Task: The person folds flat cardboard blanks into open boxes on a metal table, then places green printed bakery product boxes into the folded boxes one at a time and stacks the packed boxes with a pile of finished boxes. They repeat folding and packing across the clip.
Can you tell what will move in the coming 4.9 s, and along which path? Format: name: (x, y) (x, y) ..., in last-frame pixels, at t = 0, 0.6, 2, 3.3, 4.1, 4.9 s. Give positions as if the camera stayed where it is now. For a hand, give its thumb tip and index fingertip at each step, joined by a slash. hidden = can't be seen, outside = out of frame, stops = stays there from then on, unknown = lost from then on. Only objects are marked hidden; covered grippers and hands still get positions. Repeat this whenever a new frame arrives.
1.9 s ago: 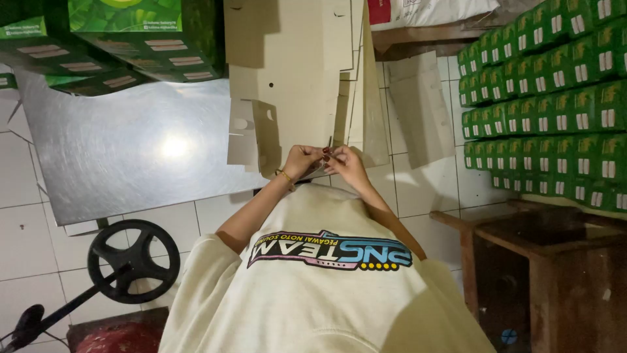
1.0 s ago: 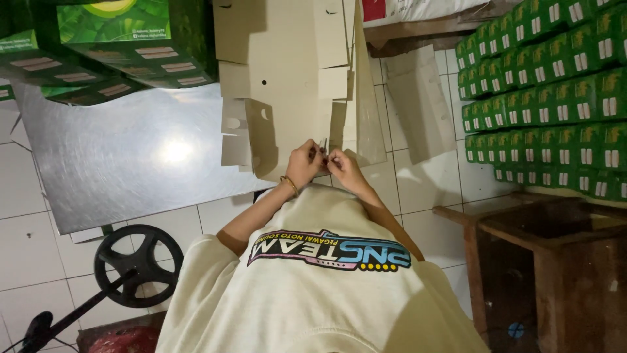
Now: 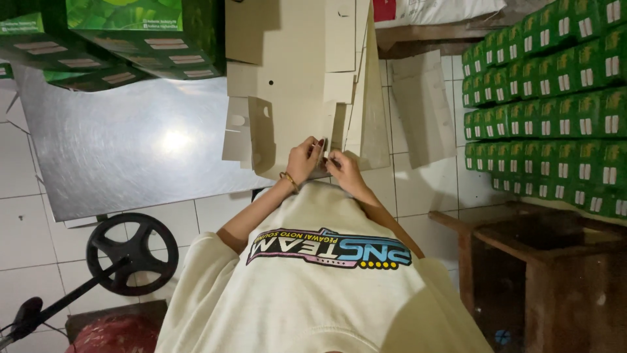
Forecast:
green bakery box folded from a blank: (289, 88) (288, 90) (304, 81) (305, 91) (301, 89) (309, 79)
left hand: (317, 145)/(317, 146) (316, 144)/(318, 142) (321, 110)/(320, 100) (334, 142)/(333, 115) (261, 123)/(232, 103) (269, 140)/(271, 111)
right hand: (327, 163)/(328, 161) (324, 169)/(323, 161) (333, 114)/(338, 116) (342, 119)/(339, 126) (332, 122)/(338, 122) (311, 77)/(311, 74)

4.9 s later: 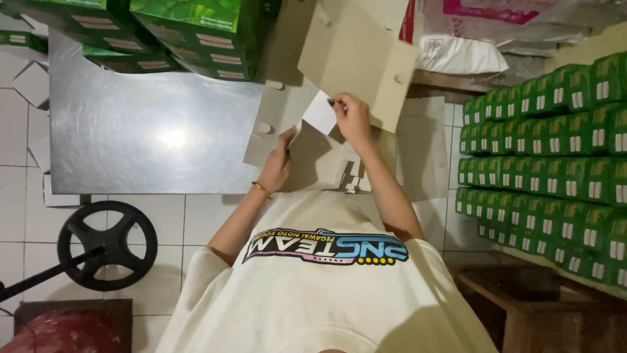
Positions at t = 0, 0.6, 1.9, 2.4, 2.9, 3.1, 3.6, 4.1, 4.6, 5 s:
green bakery box folded from a blank: (333, 103) (328, 109) (325, 106) (336, 102) (350, 106) (345, 105) (349, 122) (341, 122) (341, 124) (318, 133)
left hand: (286, 154)/(293, 127) (289, 128)/(281, 135) (262, 82)/(260, 73) (295, 69)/(284, 43) (317, 87)/(315, 77) (302, 92)/(299, 85) (310, 125)/(311, 118) (287, 110)/(284, 102) (299, 104)/(274, 102) (342, 141)/(336, 129)
right hand: (334, 102)/(334, 99) (299, 133)/(301, 130) (291, 145)/(288, 128) (323, 93)/(320, 85) (342, 38)/(362, 36) (366, 64)/(371, 36) (321, 137)/(321, 131) (368, 133)/(406, 124) (390, 138)/(396, 130) (362, 154)/(365, 146)

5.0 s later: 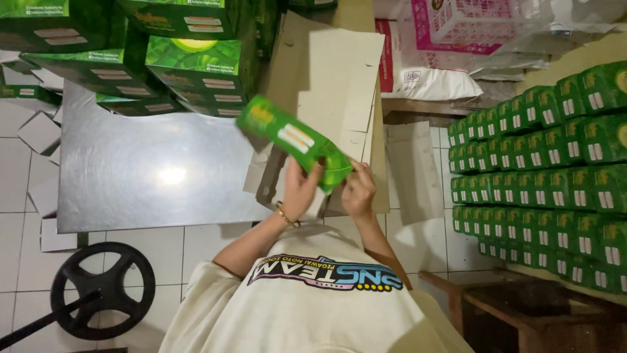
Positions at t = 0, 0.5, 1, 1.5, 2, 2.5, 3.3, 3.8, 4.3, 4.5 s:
green bakery box folded from a blank: (297, 157) (295, 150) (297, 155) (315, 149) (306, 178) (296, 177) (317, 167) (329, 161) (299, 156) (229, 157)
left hand: (320, 163)/(313, 152) (319, 175)/(325, 166) (332, 174)/(334, 156) (293, 175)/(291, 164) (253, 167)/(262, 176) (250, 168)/(262, 164) (286, 190)/(287, 187) (297, 185)/(292, 182) (253, 189)/(270, 176) (195, 212)/(210, 183)
right hand: (339, 173)/(340, 166) (344, 169)/(345, 160) (352, 178)/(354, 173) (344, 157)/(368, 138) (332, 200)/(335, 167) (342, 190)/(333, 165) (340, 191)/(348, 182) (376, 180)/(376, 160) (340, 192)/(341, 166) (334, 187)/(333, 162)

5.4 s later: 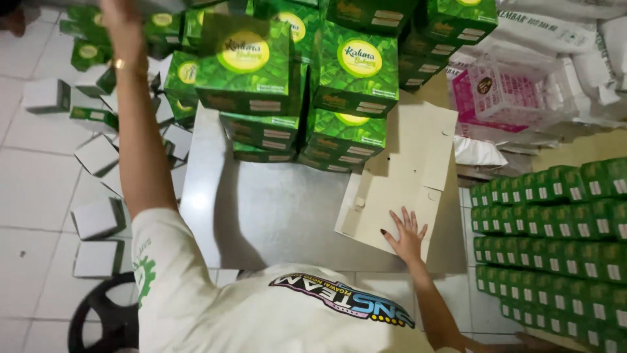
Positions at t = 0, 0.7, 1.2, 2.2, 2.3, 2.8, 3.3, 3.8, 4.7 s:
green bakery box folded from a blank: (245, 64) (245, 64) (243, 78) (271, 2) outside (268, 21) stops
green bakery box: (260, 120) (260, 120) (260, 120) (260, 120) (260, 120) (261, 90) (215, 43) outside outside
green bakery box: (356, 69) (356, 69) (356, 69) (356, 69) (356, 69) (356, 69) (356, 69) (356, 69) (293, 97)
left hand: (132, 5)/outside outside (205, 83)/(195, 55) outside outside (239, 136)/(228, 102) (173, 117)/(157, 66) outside (292, 156)/(281, 101)

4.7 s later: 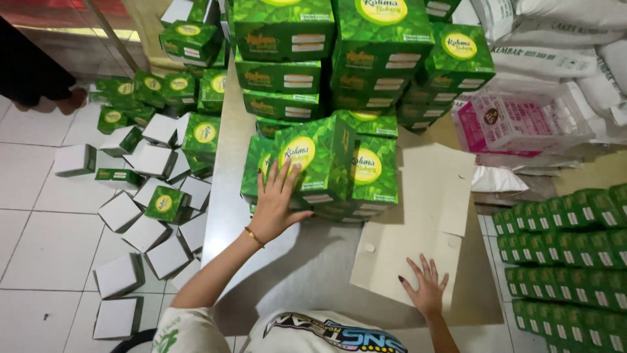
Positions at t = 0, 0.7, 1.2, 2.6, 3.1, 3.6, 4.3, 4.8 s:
green bakery box: (312, 162) (238, 161) (280, 158) (254, 168) (280, 165) (272, 200) stops
green bakery box: (366, 174) (366, 174) (366, 174) (366, 174) (366, 174) (377, 186) (274, 154) (261, 188)
green bakery box: (353, 211) (353, 211) (353, 211) (353, 211) (353, 211) (353, 211) (353, 211) (346, 180)
left hand: (314, 216)/(301, 166) (250, 201)/(232, 169) (277, 192)/(275, 160) (252, 207)/(236, 180) (281, 210)/(261, 165) (353, 210)/(362, 193) (274, 193)/(269, 160) (341, 211)/(342, 193)

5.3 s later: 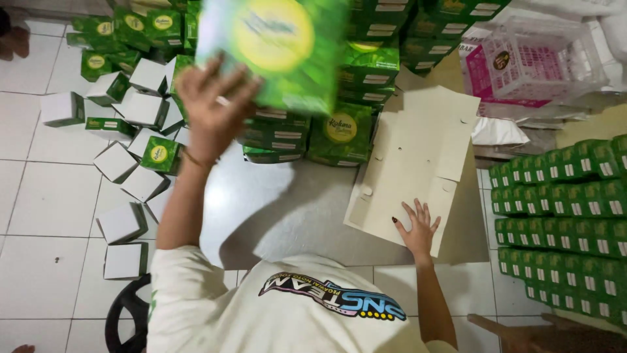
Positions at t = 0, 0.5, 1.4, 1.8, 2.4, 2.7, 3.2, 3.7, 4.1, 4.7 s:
green bakery box: (272, 47) (245, 80) stops
green bakery box: (341, 134) (341, 134) (388, 191) (233, 24) (229, 28) stops
flat cardboard box blank: (413, 159) (413, 159) (413, 159) (413, 159) (413, 159) (413, 159) (418, 163) (432, 170) (436, 171) (440, 188)
left hand: (261, 101)/(261, 82) (272, 113)/(264, 92) (338, 198)/(353, 174) (203, 40)/outside (131, 35)/outside (169, 44)/(193, 32) (175, 112)/(158, 89) (341, 179)/(338, 173) (366, 215)/(362, 212) (400, 231)/(404, 223)
right hand: (394, 222)/(403, 203) (395, 221)/(403, 203) (398, 220)/(407, 202) (392, 223)/(401, 205) (393, 222)/(403, 203) (392, 223)/(402, 205) (390, 222)/(399, 204) (375, 239)/(376, 214) (399, 246)/(394, 227) (398, 228)/(400, 211)

